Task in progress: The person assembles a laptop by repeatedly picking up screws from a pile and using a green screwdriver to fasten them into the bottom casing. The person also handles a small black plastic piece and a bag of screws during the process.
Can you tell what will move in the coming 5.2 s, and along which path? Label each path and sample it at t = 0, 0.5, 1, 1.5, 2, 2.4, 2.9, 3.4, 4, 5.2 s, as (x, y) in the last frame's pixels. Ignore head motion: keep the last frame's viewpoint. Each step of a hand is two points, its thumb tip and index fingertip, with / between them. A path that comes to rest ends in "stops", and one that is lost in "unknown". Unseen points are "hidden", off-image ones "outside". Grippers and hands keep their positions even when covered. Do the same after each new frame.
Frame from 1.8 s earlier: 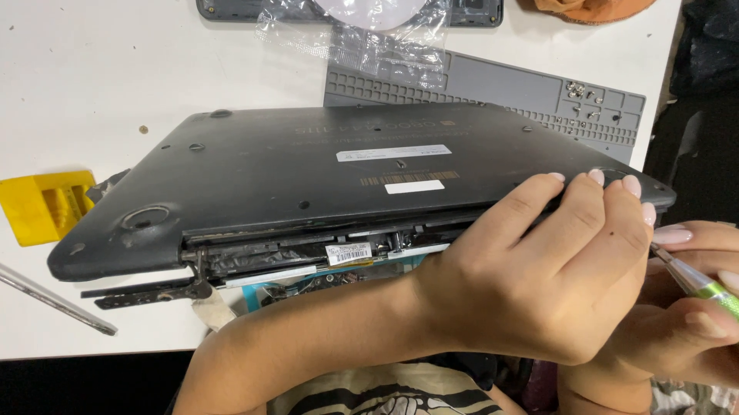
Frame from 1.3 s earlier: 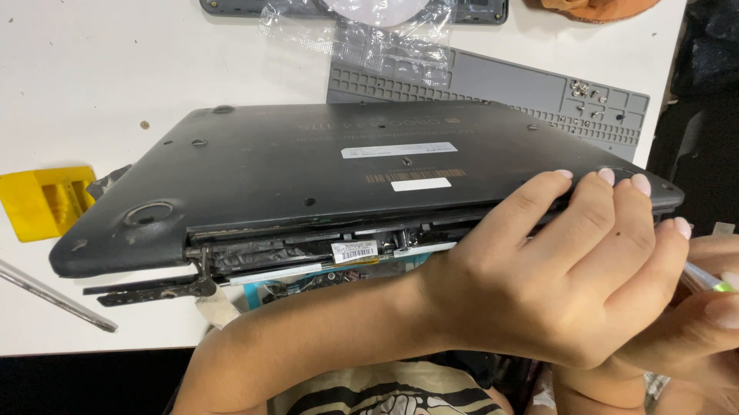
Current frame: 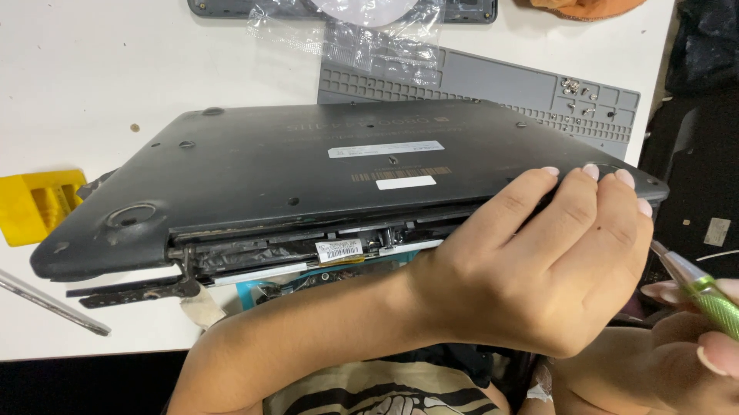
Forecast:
green precision screwdriver: (714, 301) (695, 328) (711, 325) (720, 313) (713, 312) (714, 312) (718, 300) (722, 313) (712, 298) (696, 289)
left hand: (640, 215)/(623, 206) (641, 218)/(618, 214) (653, 222)/(626, 215) (658, 243)/(645, 232) (655, 231)/(635, 226) (653, 232)/(627, 224) (643, 242)/(625, 242) (645, 229)/(623, 224) (644, 237)/(631, 238) (648, 237)/(633, 239)
right hand: outside/(669, 332) (701, 365)/(672, 317) (679, 329)/(717, 294) (727, 367)/(671, 340) (698, 303)/(634, 294) (725, 322)/(645, 319) (710, 327)/(670, 318) (625, 243)/(617, 255) (717, 313)/(675, 308) (706, 287)/(664, 310)

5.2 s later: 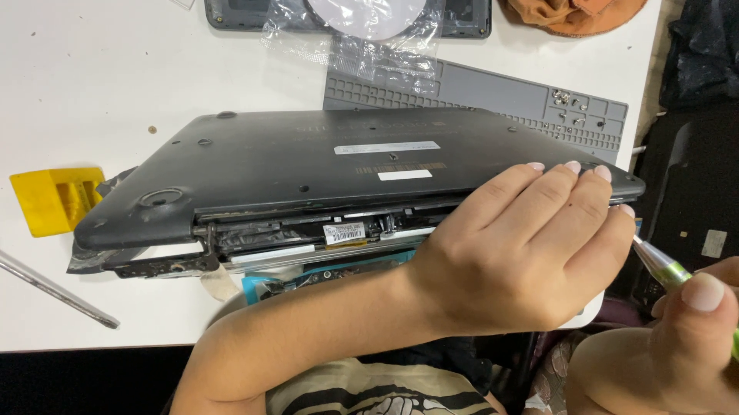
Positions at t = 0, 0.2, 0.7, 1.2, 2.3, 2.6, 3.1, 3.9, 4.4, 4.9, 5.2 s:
green precision screwdriver: (681, 280) (684, 277) (711, 284) (707, 278) (706, 295) (704, 294) (707, 280) (695, 323) (695, 322) (698, 301) (689, 274)
left hand: (622, 214)/(612, 221) (630, 212)/(614, 219) (630, 198)/(614, 204) (608, 208)/(603, 213) (616, 207)/(600, 220) (603, 211)/(595, 221) (608, 209)/(589, 222) (617, 210)/(593, 231) (627, 207)/(608, 215) (630, 206)/(607, 218) (628, 212)/(604, 225)
right hand: (689, 276)/(653, 302) (680, 278)/(660, 300) (685, 297)/(681, 277) (701, 298)/(685, 295) (683, 306)/(652, 296) (687, 310)/(659, 309) (737, 296)/(700, 292) (659, 309)/(666, 312) (644, 315)/(687, 290) (672, 305)/(685, 289) (723, 268)/(689, 315)

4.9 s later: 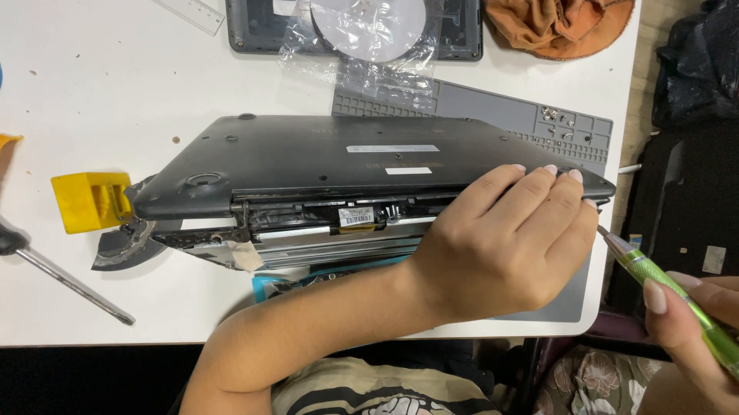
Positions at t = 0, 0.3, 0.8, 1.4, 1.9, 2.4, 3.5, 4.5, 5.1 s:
green precision screwdriver: (678, 300) (666, 273) (679, 319) (691, 375) (637, 365) (636, 371) (589, 367) outside outside
left hand: (590, 199)/(575, 212) (589, 204)/(573, 218) (600, 203)/(590, 219) (642, 307)/(667, 306) outside (516, 377)/(526, 372) (536, 401)/(540, 395) (535, 387)/(537, 385) (543, 411)/(538, 406)
right hand: (654, 304)/(666, 289) (695, 266)/(669, 313) (720, 326)/(657, 346) (682, 362)/(659, 374) (649, 365)/(631, 388) (632, 349)/(608, 374) (590, 355)/(575, 370) outside/(574, 406) outside/(548, 405)

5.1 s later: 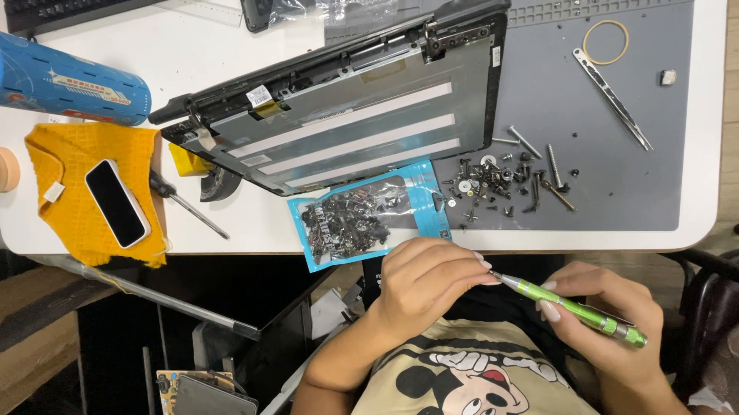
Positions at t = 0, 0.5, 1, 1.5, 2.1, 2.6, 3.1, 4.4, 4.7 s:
green precision screwdriver: (572, 309) (551, 319) (547, 307) (563, 285) (576, 241) (561, 229) (561, 230) (574, 233) (597, 201)
small black screw: hidden (471, 285) (477, 274) (489, 258) (511, 213) (499, 202) (498, 203) (497, 215) hidden
left hand: (492, 272)/(488, 269) (477, 290)/(467, 280) (483, 285)/(472, 268) (491, 273)/(477, 241) (480, 243)/(476, 239) (482, 242)/(481, 241) (481, 241)/(481, 241) (462, 232)/(443, 198) (405, 139)/(403, 135)
right hand: (545, 304)/(552, 294) (531, 319)/(531, 304) (519, 312)/(526, 296) (544, 291)/(550, 274) (564, 234)/(560, 232) (553, 222)/(546, 220) (553, 223)/(545, 220) (573, 230)/(559, 223) (575, 205)/(581, 185)

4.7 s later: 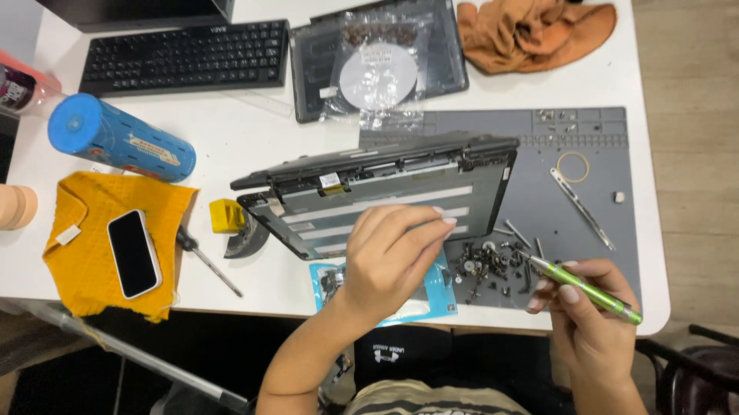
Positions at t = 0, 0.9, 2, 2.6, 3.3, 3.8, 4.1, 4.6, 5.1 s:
black laptop: (379, 194) (370, 187) stops
green precision screwdriver: (582, 287) (559, 224) (561, 204) (552, 224) (545, 206) (556, 210) (557, 210) (536, 205) (571, 205)
left hand: (449, 228)/(450, 226) (461, 142)/(459, 153) (447, 133)/(444, 180) (434, 142)/(441, 179) (434, 140)/(440, 179) (432, 140)/(444, 170) (439, 141)/(450, 164) (448, 148)/(456, 164) (448, 149)/(458, 162)
right hand: (566, 289)/(568, 274) (531, 214)/(563, 202) (534, 204)/(576, 193) (517, 196)/(568, 207) (519, 189)/(543, 200) (528, 191)/(556, 197) (531, 188)/(556, 193) (512, 182)/(528, 192) (531, 188)/(566, 189)

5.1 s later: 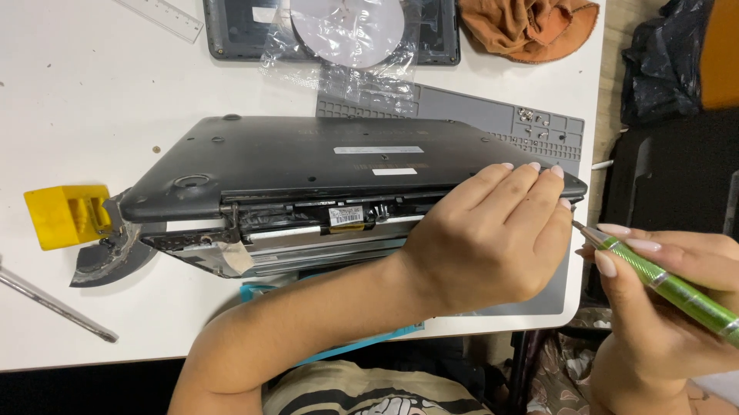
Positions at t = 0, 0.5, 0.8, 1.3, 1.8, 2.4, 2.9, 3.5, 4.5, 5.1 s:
black laptop: (352, 194) (362, 204) (362, 206) (360, 205) (363, 207) (363, 200) (363, 204) (359, 206) (356, 203) (347, 197)
green precision screwdriver: (662, 281) (638, 319) (633, 310) (652, 337) (669, 325) (661, 300) (648, 313) (639, 277) (611, 252) hidden
left hand: (561, 202)/(549, 212) (589, 214)/(575, 216) (586, 214)/(578, 223) (580, 207)/(579, 220) (573, 207)/(571, 212) (576, 203)/(567, 207) (579, 200)/(564, 219) (565, 187)/(546, 216) (578, 195)/(545, 228) (592, 220)/(570, 219)
right hand: (604, 244)/(650, 256) (569, 250)/(606, 278) (572, 244)/(621, 284) (644, 341)/(608, 312) (670, 324)/(636, 296) (595, 277)/(657, 265) (592, 302)/(641, 281) (662, 313)/(625, 241) (616, 267)/(615, 259) (617, 257)/(611, 260)

